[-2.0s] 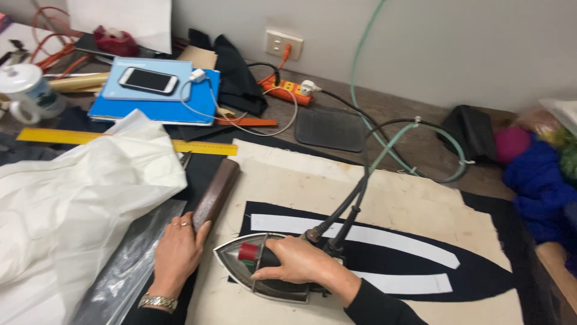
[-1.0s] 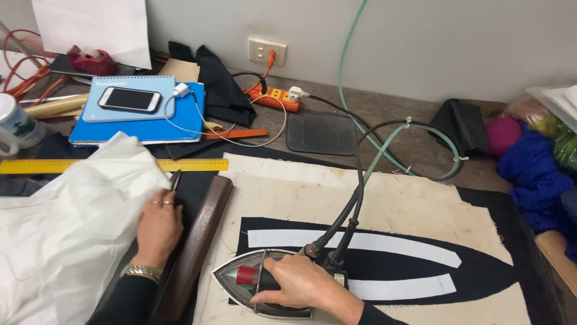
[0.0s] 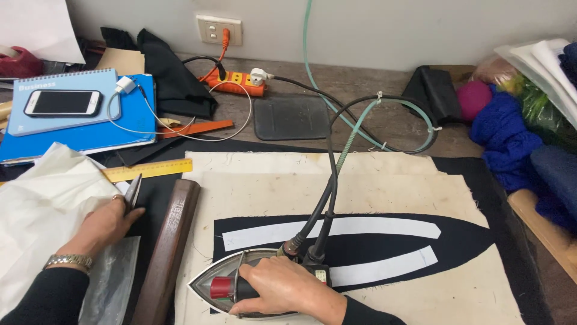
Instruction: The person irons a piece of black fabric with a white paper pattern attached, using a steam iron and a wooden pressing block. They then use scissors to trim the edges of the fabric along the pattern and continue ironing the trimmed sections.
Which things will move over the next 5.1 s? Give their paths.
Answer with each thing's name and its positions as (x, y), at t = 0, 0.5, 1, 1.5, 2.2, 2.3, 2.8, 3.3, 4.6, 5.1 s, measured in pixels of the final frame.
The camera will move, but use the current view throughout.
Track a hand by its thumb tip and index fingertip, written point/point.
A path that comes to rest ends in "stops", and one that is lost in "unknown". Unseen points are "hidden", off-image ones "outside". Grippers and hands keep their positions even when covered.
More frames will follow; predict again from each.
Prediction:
steam iron with red-tipped handle: (245, 287) (243, 285) (250, 287) (266, 290) stops
green-handled tailor's scissors: (132, 196) (43, 200) (186, 273) outside (500, 185) (488, 178) (472, 171) (466, 183) (463, 189) (485, 192)
left hand: (141, 210)/(120, 212) (15, 150)/(24, 153) unknown
right hand: (230, 314)/(256, 283) (230, 315)/(257, 282) (226, 311)/(256, 284) outside (507, 195)/(507, 178) (499, 186)/(495, 168) (486, 178)/(473, 161) (480, 190)/(462, 173) (471, 192)/(459, 177) (502, 200)/(485, 180)

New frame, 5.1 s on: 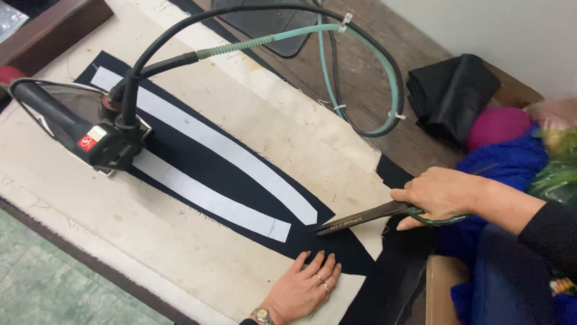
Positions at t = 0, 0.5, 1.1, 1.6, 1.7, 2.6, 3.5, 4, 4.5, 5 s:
green-handled tailor's scissors: (388, 210) (383, 246) (378, 273) (374, 277) (373, 277) (365, 277) (356, 275) (344, 262) (341, 260) (330, 248)
left hand: (335, 289)/(341, 266) (331, 290)/(339, 265) (275, 258)/(287, 242) stops
right hand: (399, 232)/(406, 204) (388, 271)/(412, 259) (374, 298)/(402, 290) (371, 304)/(398, 298) (369, 302)/(396, 297) (361, 295)/(375, 296) (354, 291)/(367, 297) (340, 275)/(355, 279) (336, 271)/(352, 280) (323, 257)/(343, 267)

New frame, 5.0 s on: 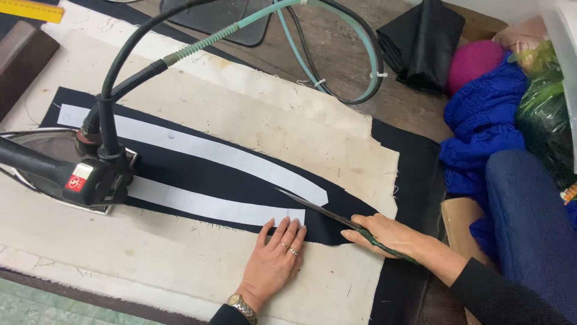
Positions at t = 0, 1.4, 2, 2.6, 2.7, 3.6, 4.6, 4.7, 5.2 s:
green-handled tailor's scissors: (347, 223) (315, 203) (297, 194) (280, 185) (280, 184) (261, 178) (220, 164) stops
left hand: (302, 247)/(305, 226) (302, 249)/(303, 226) (299, 251)/(301, 226) (205, 219)/(202, 199) (200, 218)/(199, 198) stops
right hand: (343, 233)/(364, 237) (309, 213)/(333, 218) (290, 203)/(311, 207) (276, 196)/(299, 199) (275, 194)/(300, 198) (254, 187)/(280, 192) (209, 174)/(244, 178) (207, 173)/(242, 178) (205, 171)/(239, 176)

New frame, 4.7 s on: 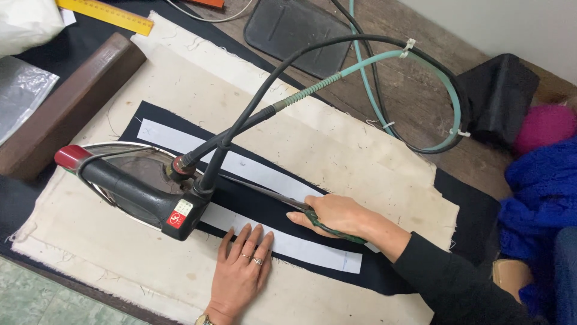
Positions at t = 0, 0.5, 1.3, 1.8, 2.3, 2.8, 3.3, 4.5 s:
steam iron with red-tipped handle: (138, 191) (138, 191) (138, 191) (138, 191) (145, 188) (120, 194) (121, 193) (118, 189)
green-handled tailor's scissors: (296, 204) (294, 202) (292, 201) (287, 201) (287, 202) (275, 194) (271, 193) (225, 169)
left hand: (271, 254)/(272, 233) (271, 253)/(272, 233) (269, 254)/(270, 236) (115, 232)/(138, 216) (114, 177)/(138, 168) (87, 186)/(118, 179) (83, 187)/(117, 179) (83, 182)/(112, 176)
right hand: (288, 214)/(314, 219) (285, 212)/(311, 216) (281, 214)/(308, 218) (285, 219)/(305, 216) (282, 219)/(304, 216) (272, 211)/(293, 207) (267, 208)/(285, 208) (222, 181)/(241, 184)

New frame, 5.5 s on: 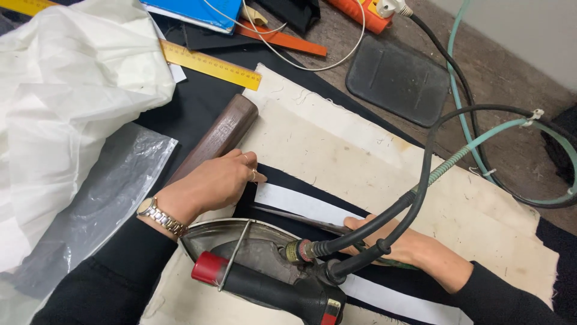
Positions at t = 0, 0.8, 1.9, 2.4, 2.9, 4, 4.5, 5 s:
steam iron with red-tipped handle: (263, 273) (263, 273) (263, 273) (249, 271) (296, 285) (350, 295) (343, 284) (342, 281)
green-handled tailor's scissors: (334, 228) (324, 225) (440, 201) stops
dark wooden pressing block: (215, 143) (215, 143) (215, 143) (215, 143) (215, 143) (215, 143) (205, 162) (211, 193)
curved black fabric strip with pointed white pattern: (329, 213) (329, 213) hidden hidden (92, 247) outside (330, 119) (330, 119)
right hand: (346, 247)/(354, 248) (330, 240)/(344, 237) (452, 229)/(464, 206) (254, 311)/(254, 264) (302, 323)/(283, 283) (340, 317)/(366, 314) (329, 307)/(374, 303) (329, 302)/(377, 303)

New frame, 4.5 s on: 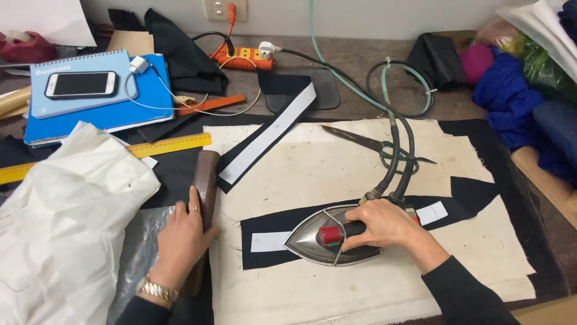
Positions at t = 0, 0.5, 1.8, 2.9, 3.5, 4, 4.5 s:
dark wooden pressing block: (202, 212) (217, 229) (284, 222) (225, 223) (264, 230) (284, 224) (239, 230)
left hand: (216, 227)/(191, 188) (226, 263)/(210, 218) (272, 257)/(279, 219) (218, 264)/(214, 222) (248, 271)/(256, 234) (268, 263)/(279, 226) (227, 270)/(228, 234)

